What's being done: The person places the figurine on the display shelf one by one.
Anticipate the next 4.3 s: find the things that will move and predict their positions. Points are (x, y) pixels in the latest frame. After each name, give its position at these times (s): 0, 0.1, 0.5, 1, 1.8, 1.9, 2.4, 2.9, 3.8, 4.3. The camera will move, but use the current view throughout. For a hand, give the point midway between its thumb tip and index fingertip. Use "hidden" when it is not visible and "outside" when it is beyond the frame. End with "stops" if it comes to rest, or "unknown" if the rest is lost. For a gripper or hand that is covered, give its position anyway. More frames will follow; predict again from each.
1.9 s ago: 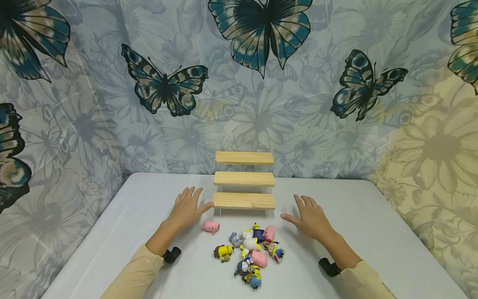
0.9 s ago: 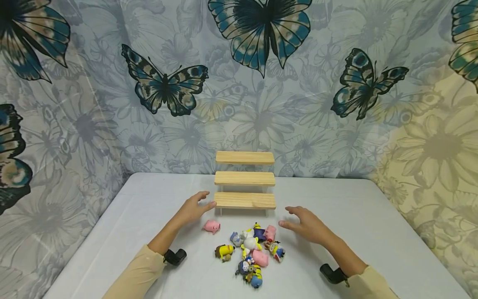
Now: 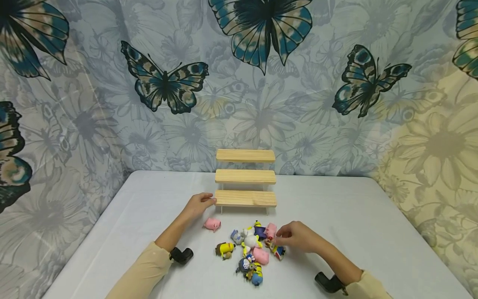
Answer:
crowned minion figurine: (277, 250) (277, 250) (277, 251) (277, 251) (273, 219) (271, 212) (258, 192) (243, 183) (225, 191) (224, 192)
right hand: (281, 243) (280, 246) (280, 251) (283, 253) (278, 221) (276, 214) (263, 193) (247, 186) (229, 190) (230, 193)

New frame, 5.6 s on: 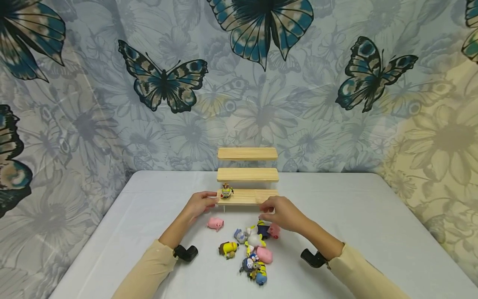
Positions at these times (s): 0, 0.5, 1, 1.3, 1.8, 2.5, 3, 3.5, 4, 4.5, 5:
pink pig figurine: (274, 231) (274, 231) (275, 228) (275, 228) (278, 229) (280, 220) (271, 203) (258, 195) (250, 193) (245, 193) (242, 193)
right hand: (266, 216) (276, 227) (280, 233) (281, 233) (285, 234) (284, 222) (275, 207) (263, 199) (254, 196) (248, 196) (248, 195)

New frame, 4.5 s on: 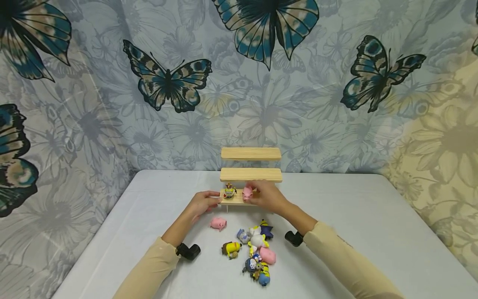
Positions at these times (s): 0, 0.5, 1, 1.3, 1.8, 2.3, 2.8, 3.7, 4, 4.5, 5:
pink pig figurine: (268, 256) (268, 256) (268, 256) (268, 256) (268, 256) (267, 255) (267, 255) (283, 269) (289, 271) (282, 244) (276, 223)
right hand: (251, 196) (251, 196) (260, 204) (270, 217) (279, 241) (274, 253) (273, 252) (286, 270) (292, 273) (286, 248) (282, 224)

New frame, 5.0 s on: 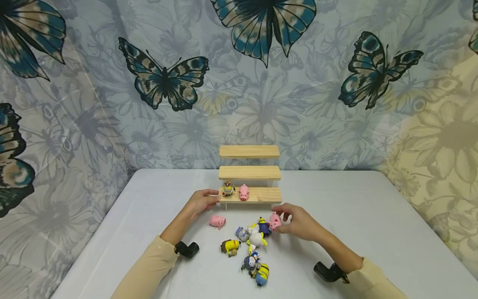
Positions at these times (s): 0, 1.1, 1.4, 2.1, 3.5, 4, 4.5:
pink pig figurine: (275, 221) (265, 197) (261, 194) stops
right hand: (280, 221) (271, 200) (267, 194) (265, 194) (270, 194) (277, 209) (273, 233)

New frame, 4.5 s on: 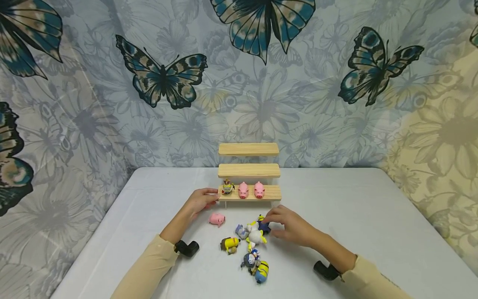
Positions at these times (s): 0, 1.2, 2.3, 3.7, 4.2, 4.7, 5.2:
white and yellow Pikachu figurine: (255, 235) (254, 236) (254, 231) (271, 194) (272, 187) stops
right hand: (272, 230) (267, 247) (263, 231) (284, 188) (287, 181) stops

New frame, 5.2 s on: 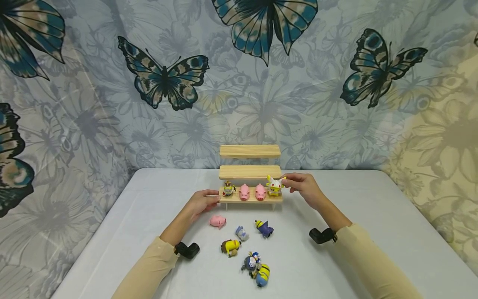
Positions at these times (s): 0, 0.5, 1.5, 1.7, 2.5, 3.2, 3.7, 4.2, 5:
right hand: (289, 180) (289, 179) (303, 175) (300, 180) (271, 214) (267, 232) (267, 232) (271, 230) (273, 226)

